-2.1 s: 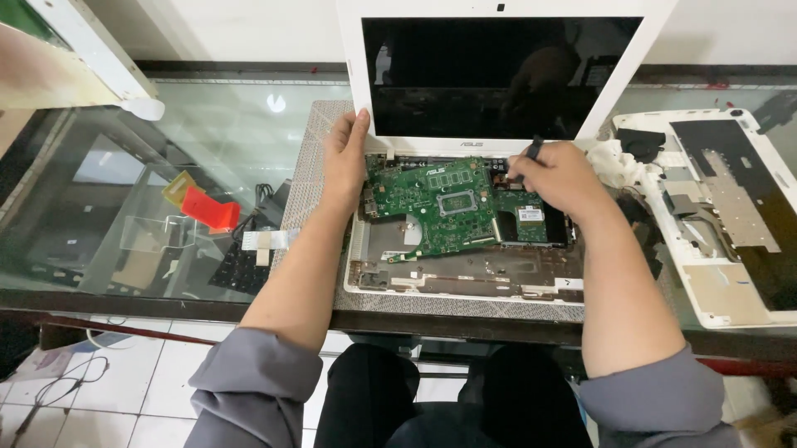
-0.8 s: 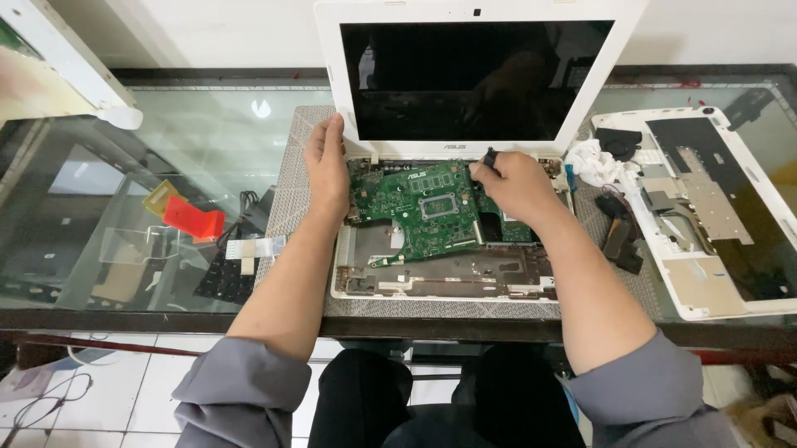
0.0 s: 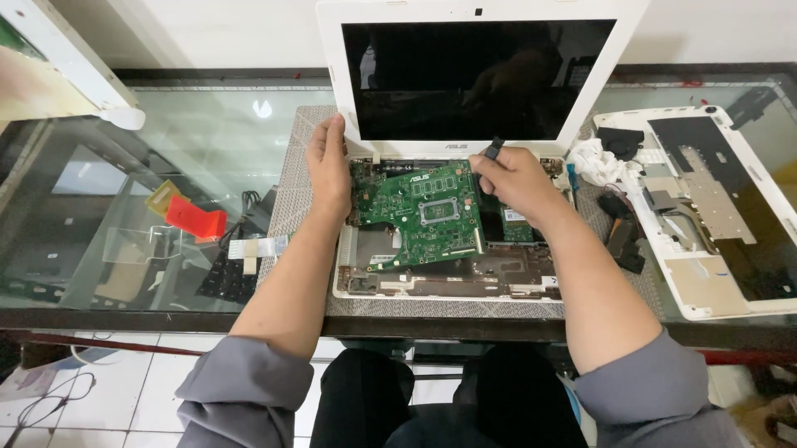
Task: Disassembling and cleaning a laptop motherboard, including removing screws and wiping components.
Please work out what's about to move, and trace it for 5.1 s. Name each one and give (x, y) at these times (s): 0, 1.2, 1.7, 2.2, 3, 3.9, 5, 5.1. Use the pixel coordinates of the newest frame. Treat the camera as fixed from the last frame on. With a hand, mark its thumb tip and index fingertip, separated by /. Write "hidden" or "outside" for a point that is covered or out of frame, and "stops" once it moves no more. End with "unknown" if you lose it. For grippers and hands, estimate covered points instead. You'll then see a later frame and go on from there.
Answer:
large green motherboard: (420, 213) (427, 219) (427, 235) (424, 240) stops
small black brush: (492, 152) (485, 165) (482, 183) (483, 185) (601, 154) (577, 188) stops
left hand: (339, 117)/(353, 119) (337, 118)/(352, 118) (337, 117)/(355, 118) (337, 118)/(354, 118) (344, 114)/(350, 110) (419, 320)/(353, 259) (414, 314)/(359, 276) (414, 314)/(360, 278)
right hand: (475, 158)/(474, 176) (476, 177)/(468, 180) (476, 197)/(466, 202) (477, 198)/(474, 200) (582, 158)/(574, 148) (570, 185)/(571, 181) stops

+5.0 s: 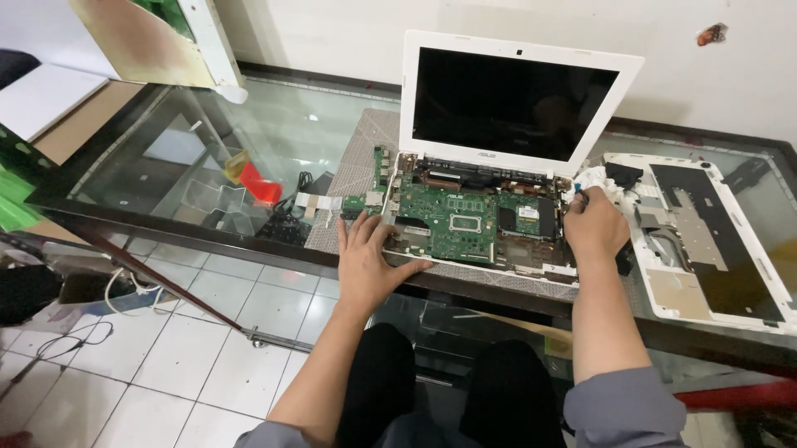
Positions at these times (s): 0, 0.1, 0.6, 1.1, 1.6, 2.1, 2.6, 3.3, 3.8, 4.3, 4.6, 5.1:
L-shaped green port board with ribbon cable: (375, 190) (375, 190) (375, 190) (377, 182) (372, 175) (380, 163) (354, 165) (349, 171) (362, 175) stops
left hand: (433, 268)/(395, 232) (433, 268)/(395, 233) (415, 220)/(382, 196) (387, 170)/(375, 170) (379, 162)/(371, 153) (379, 129)/(367, 134) (328, 147)/(314, 159) (350, 162)/(306, 150) (390, 186)/(362, 164) (437, 275)/(404, 208) stops
right hand: (577, 201)/(581, 200) (577, 200)/(581, 200) (577, 201)/(582, 201) (573, 197)/(578, 197) (573, 196)/(579, 195) (574, 197)/(579, 196) (576, 196)/(580, 196) (572, 199)/(576, 198) (587, 197)/(588, 188) (586, 203)/(593, 192) (590, 198)/(591, 193) (590, 192)/(592, 185)

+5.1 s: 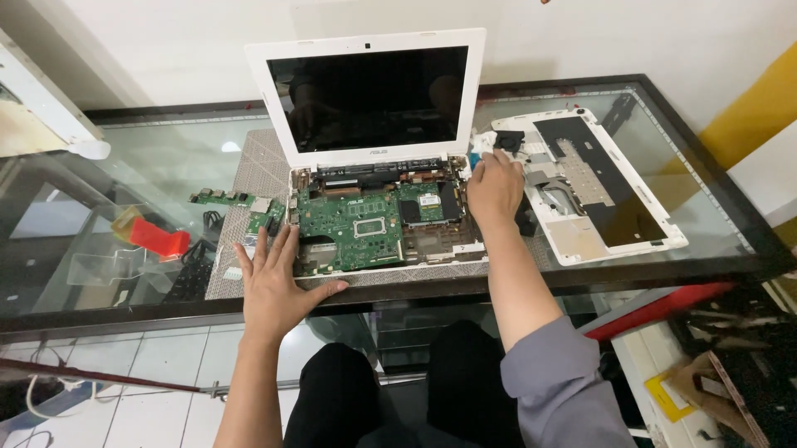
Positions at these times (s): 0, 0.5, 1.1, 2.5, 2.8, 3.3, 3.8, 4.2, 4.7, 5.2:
crumpled white tissue: (489, 146) (464, 122) (407, 178) (241, 250) stops
blue-handled screwdriver: (474, 162) (474, 162) (474, 162) (474, 162) (474, 162) (474, 162) (475, 164) (474, 154) (508, 132) (506, 137)
left hand: (351, 289)/(297, 229) (325, 255)/(292, 223) (424, 229)/(411, 166) (234, 243)/(240, 232) (261, 241)/(245, 238) (255, 245)/(244, 237) (263, 246)/(246, 238) (281, 250)/(256, 238) (285, 257)/(271, 246) (283, 258)/(279, 248)
right hand: (480, 163)/(482, 156) (463, 156)/(466, 143) (447, 193)/(422, 192) (482, 176)/(477, 169) (478, 174)/(478, 165) (480, 177)/(481, 166) (484, 176)/(485, 179) (484, 171)/(486, 172) (494, 156)/(492, 159) (487, 160)/(492, 159)

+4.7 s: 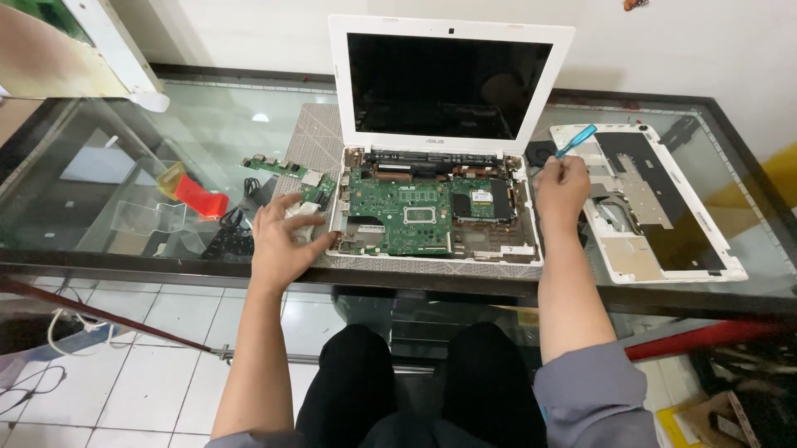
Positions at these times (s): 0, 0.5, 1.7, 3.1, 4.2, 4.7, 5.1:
blue-handled screwdriver: (577, 139) (574, 144) (585, 147) (531, 166) (560, 144) (556, 146) (553, 147)
left hand: (335, 235)/(322, 222) (333, 236)/(329, 225) (332, 235)/(329, 222) (333, 234)/(329, 222) (435, 221)/(428, 205) (477, 229)/(476, 189) (468, 222)/(467, 197)
right hand: (556, 162)/(552, 165) (549, 165)/(553, 165) (549, 169)/(575, 156) (540, 180)/(539, 173) (553, 179)/(572, 149) (550, 180)/(567, 148) (550, 179)/(565, 148)

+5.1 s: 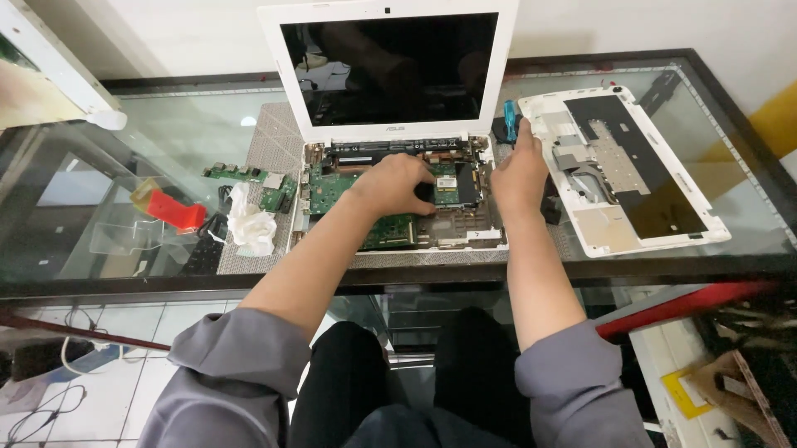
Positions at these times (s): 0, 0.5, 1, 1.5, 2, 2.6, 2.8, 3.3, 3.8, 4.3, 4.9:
large green motherboard: (361, 204) (361, 204) (361, 204) (357, 208) (344, 205) stops
blue-handled screwdriver: (511, 123) (510, 123) (508, 123) (507, 125) (505, 125) (503, 131) (503, 131) (504, 132) (502, 131) stops
left hand: (433, 210)/(430, 184) (420, 214)/(429, 179) (420, 208)/(408, 175) (400, 190)/(366, 177) (387, 181)/(358, 173) (398, 177)/(383, 168) (433, 177)/(432, 169) (439, 170)/(437, 168) (431, 163)/(425, 165) (288, 148)/(283, 148) (267, 157)/(268, 155)

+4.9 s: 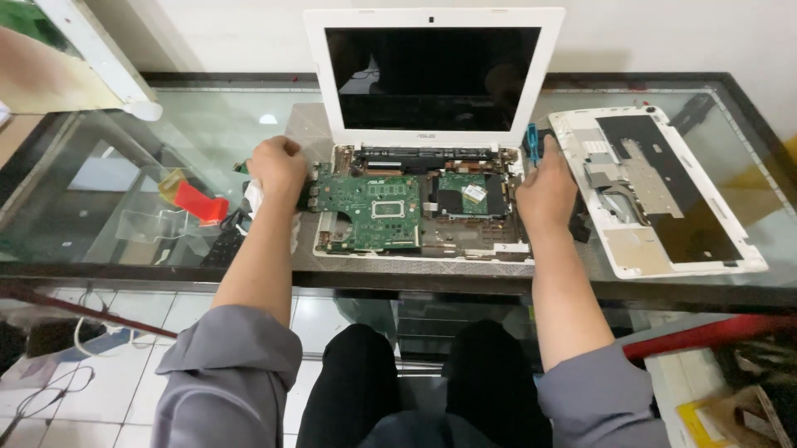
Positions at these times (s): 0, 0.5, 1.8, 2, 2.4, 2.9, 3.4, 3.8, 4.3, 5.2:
crumpled white tissue: (254, 199) (254, 199) (252, 180) (260, 188) stops
left hand: (296, 154)/(298, 151) (281, 184)/(278, 179) (299, 205)/(296, 198) (299, 202)/(297, 197) (303, 220)/(300, 213) (312, 231)/(308, 222) (307, 228)/(302, 220) stops
right hand: (538, 172)/(553, 139) (539, 172)/(554, 140) (541, 172)/(553, 140) (540, 173)/(552, 141) (541, 171)/(552, 139) (541, 171)/(554, 140) (539, 174)/(549, 148) (536, 178)/(535, 170) (526, 178)/(519, 167) (470, 209)/(478, 192)

